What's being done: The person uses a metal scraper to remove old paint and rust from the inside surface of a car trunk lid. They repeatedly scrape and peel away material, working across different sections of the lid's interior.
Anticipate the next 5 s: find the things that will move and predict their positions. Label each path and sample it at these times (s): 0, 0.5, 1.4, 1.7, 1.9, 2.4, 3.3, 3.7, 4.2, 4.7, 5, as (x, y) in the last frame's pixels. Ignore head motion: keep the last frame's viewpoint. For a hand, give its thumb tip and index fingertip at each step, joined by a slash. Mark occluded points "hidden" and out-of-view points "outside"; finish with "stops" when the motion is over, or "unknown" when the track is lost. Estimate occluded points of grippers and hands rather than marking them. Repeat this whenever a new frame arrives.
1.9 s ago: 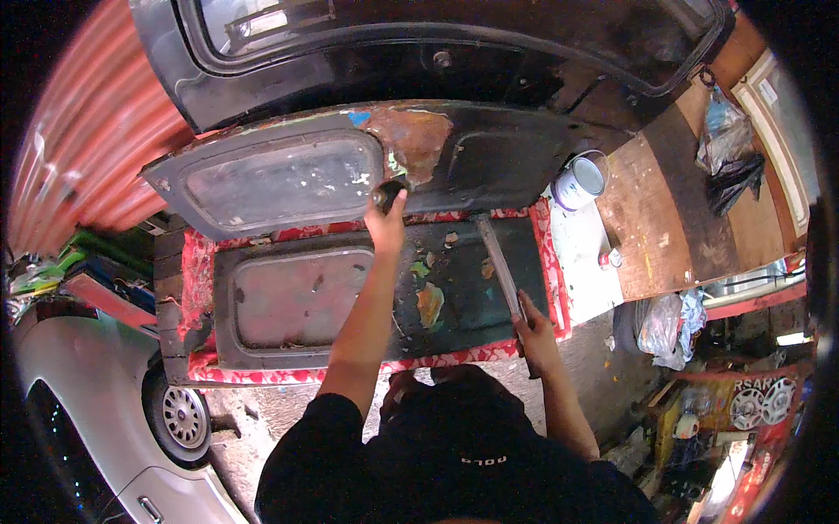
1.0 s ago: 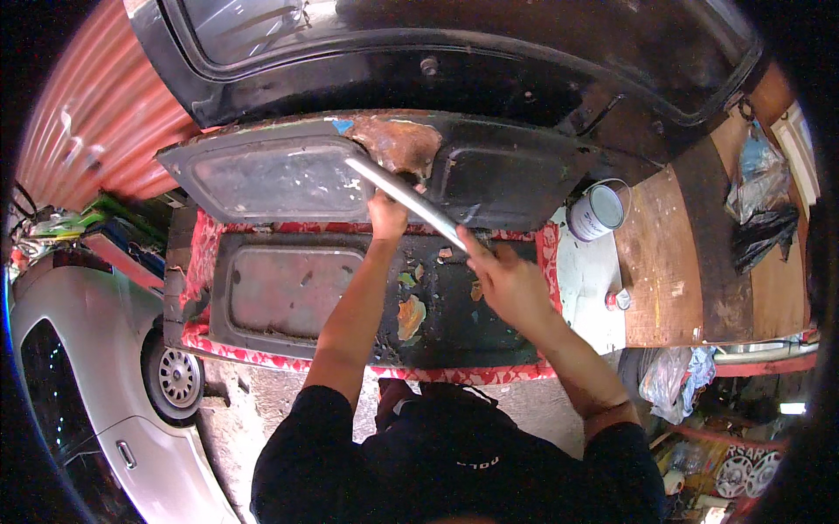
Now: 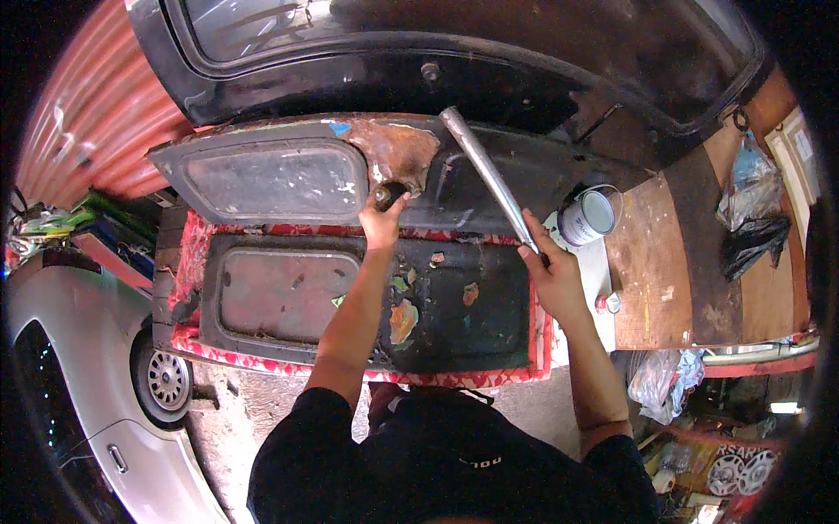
dark-handled metal scraper: (388, 194) (399, 187) (381, 191) (392, 194) (394, 199) (401, 227) (394, 226) (392, 221) (394, 193) (374, 166) (387, 169)
shiny metal pipe: (499, 191) (485, 221) (497, 260) (484, 260) (474, 243) (478, 249) (481, 295) (475, 293) (468, 263) stops
left hand: (407, 195)/(393, 190) (416, 194)/(402, 178) (400, 197)/(386, 185) (407, 202)/(393, 187) (409, 206)/(393, 189) (411, 234)/(401, 213) (390, 239)/(400, 214) (389, 233)/(399, 207) (398, 207)/(397, 178) (386, 178)/(376, 155) (395, 184)/(387, 159)
right hand: (521, 251)/(528, 212) (509, 280)/(515, 243) (508, 308)/(517, 278) (499, 305)/(504, 277) (490, 296)/(496, 265) (487, 300)/(498, 269) (482, 332)/(495, 304) (478, 332)/(490, 304) (473, 312)/(485, 285) stops

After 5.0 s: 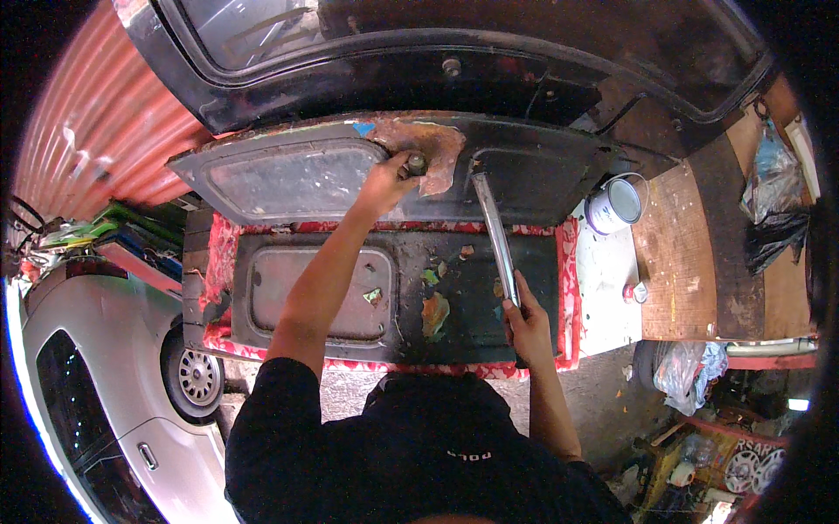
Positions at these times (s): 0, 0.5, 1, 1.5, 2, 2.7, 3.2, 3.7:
dark-handled metal scraper: (413, 165) (426, 174) (415, 168) (405, 172) (407, 172) (390, 183) (398, 188) (416, 190)
shiny metal pipe: (501, 253) (465, 210) (504, 236) (488, 225) (465, 190) (475, 178) (488, 204) (441, 244)
left hand: (422, 180)/(413, 155) (429, 194)/(427, 166) (425, 182)/(418, 157) (416, 184)/(402, 163) (419, 184)/(403, 166) (409, 189)/(391, 175) (412, 192)/(393, 177) (429, 203)/(413, 184)
right hand: (505, 306)/(515, 279) (483, 269)/(494, 235) (502, 283)/(516, 256) (491, 281)/(503, 250) (492, 248)/(490, 209) (502, 248)/(507, 201) (506, 262)/(515, 221) (491, 299)/(480, 270)

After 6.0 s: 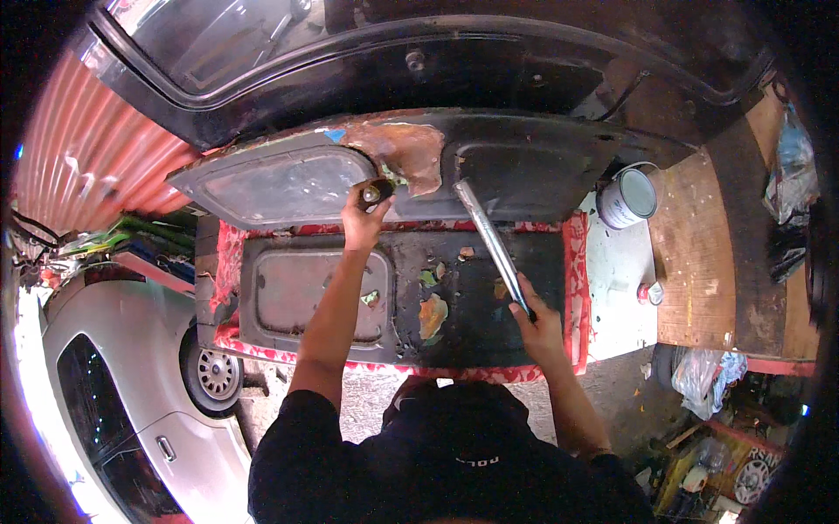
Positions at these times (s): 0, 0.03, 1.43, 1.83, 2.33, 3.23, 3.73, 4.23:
dark-handled metal scraper: (378, 191) (378, 192) (379, 184) (374, 178) (384, 183) (380, 172) (398, 171) (371, 179)
shiny metal pipe: (498, 255) (494, 254) (441, 219) (478, 250) (424, 223) (465, 224) (410, 217) (478, 236)
left hand: (392, 200)/(375, 182) (392, 199)/(376, 181) (397, 190)/(384, 176) (390, 184)/(375, 168) (398, 191)/(384, 172) (394, 180)/(377, 165) (407, 191)/(393, 170) (384, 186)/(370, 171)
right hand: (514, 306)/(523, 273) (511, 305)/(519, 273) (454, 294)/(466, 255) (479, 308)/(497, 274) (442, 302)/(457, 262) (464, 301)/(485, 263) (438, 277)/(441, 240) (476, 299)/(497, 264)

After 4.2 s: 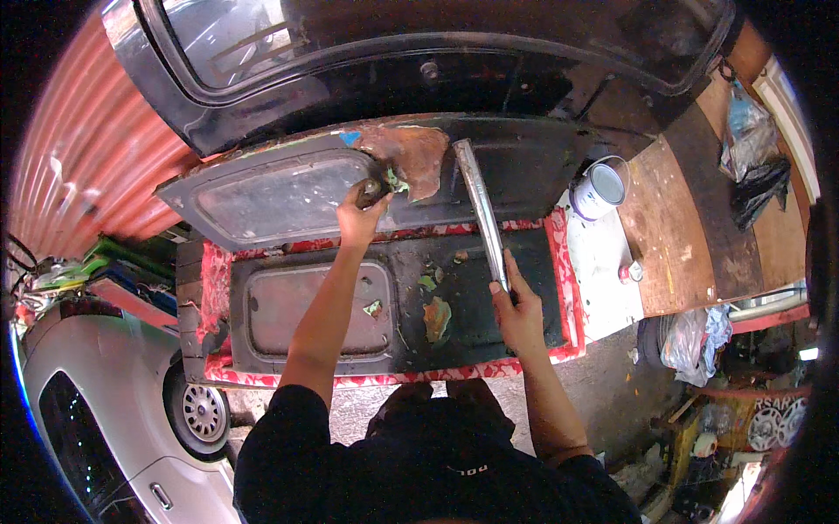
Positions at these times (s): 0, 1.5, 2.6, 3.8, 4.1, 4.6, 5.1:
dark-handled metal scraper: (374, 190) (376, 290) (415, 328) (440, 312) (424, 226) (428, 217) (421, 209)
shiny metal pipe: (488, 229) (486, 311) (499, 325) (509, 318) (516, 317) (504, 295) (495, 294)
left hand: (388, 196)/(372, 183) (390, 295)/(376, 279) (422, 333)/(413, 315) (445, 316)/(441, 300) (452, 252)/(459, 239) (449, 230)/(458, 220) (448, 232)/(458, 216)
right hand: (493, 286)/(507, 252) (498, 350)/(506, 323) (522, 348)/(516, 323) (523, 343)/(531, 352) (521, 341)/(524, 351) (506, 325)/(508, 333) (498, 322)/(500, 331)

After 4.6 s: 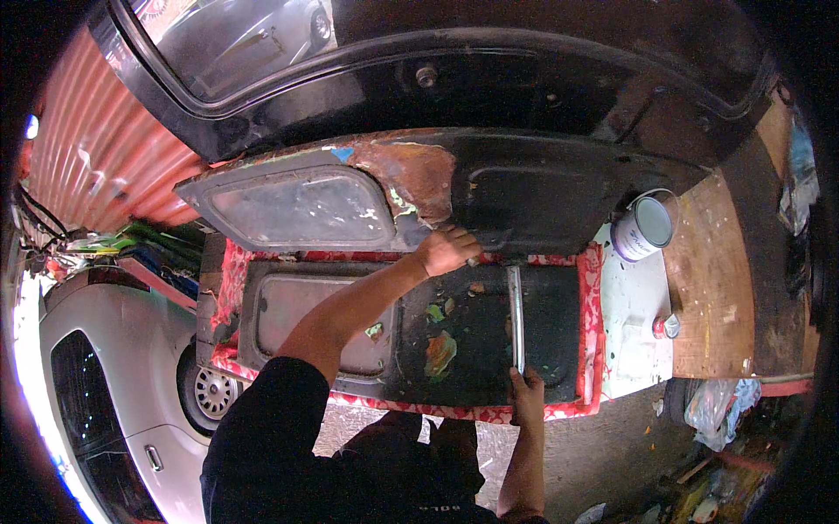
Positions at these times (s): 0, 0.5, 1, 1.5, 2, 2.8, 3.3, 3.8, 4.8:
dark-handled metal scraper: (443, 242) (436, 233) (432, 228) (429, 229) (430, 233) (430, 230) (420, 231) (440, 234) (432, 229)
shiny metal pipe: (518, 338) (508, 335) (483, 306) (480, 298) (480, 299) (475, 300) (466, 296) (511, 305) (482, 302)
left hand: (465, 259)/(476, 250) (464, 261)/(476, 245) (471, 244)/(477, 224) (468, 245)/(474, 225) (468, 243)/(474, 225) (467, 241)/(472, 221) (456, 243)/(459, 222) (470, 258)/(480, 234) (467, 242)/(473, 222)
right hand: (513, 371)/(514, 380) (505, 366)/(507, 376) (469, 337)/(471, 341) (469, 330)/(468, 331) (477, 329)/(474, 330) (468, 330)/(465, 331) (462, 326)/(458, 326) (492, 331)/(487, 326) (466, 329)/(462, 329)

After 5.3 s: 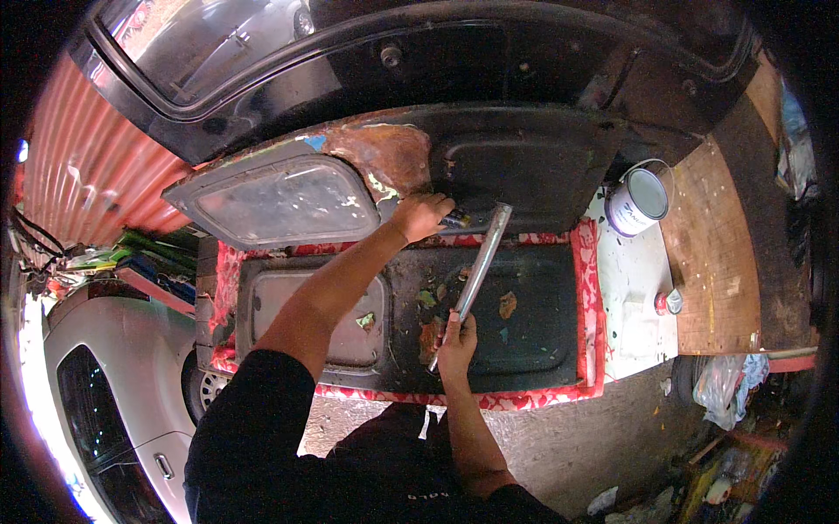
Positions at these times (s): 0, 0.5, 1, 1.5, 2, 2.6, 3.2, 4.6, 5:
shiny metal pipe: (473, 286) (458, 284) (460, 287) (494, 298) (501, 288) (502, 291) (503, 302) stops
left hand: (443, 224)/(449, 206) (443, 225)/(449, 204) (445, 223)/(449, 207) (455, 237)/(462, 206) (453, 238)/(461, 216) (460, 236)/(462, 214) (455, 232)/(459, 211) stops
right hand: (456, 313)/(451, 315) (449, 310)/(446, 314) (457, 318)/(452, 320) (478, 324)/(471, 324) (484, 315)/(478, 315) (487, 316)/(480, 317) (470, 317)/(464, 320) (481, 323)/(475, 322) (480, 317)/(472, 320)

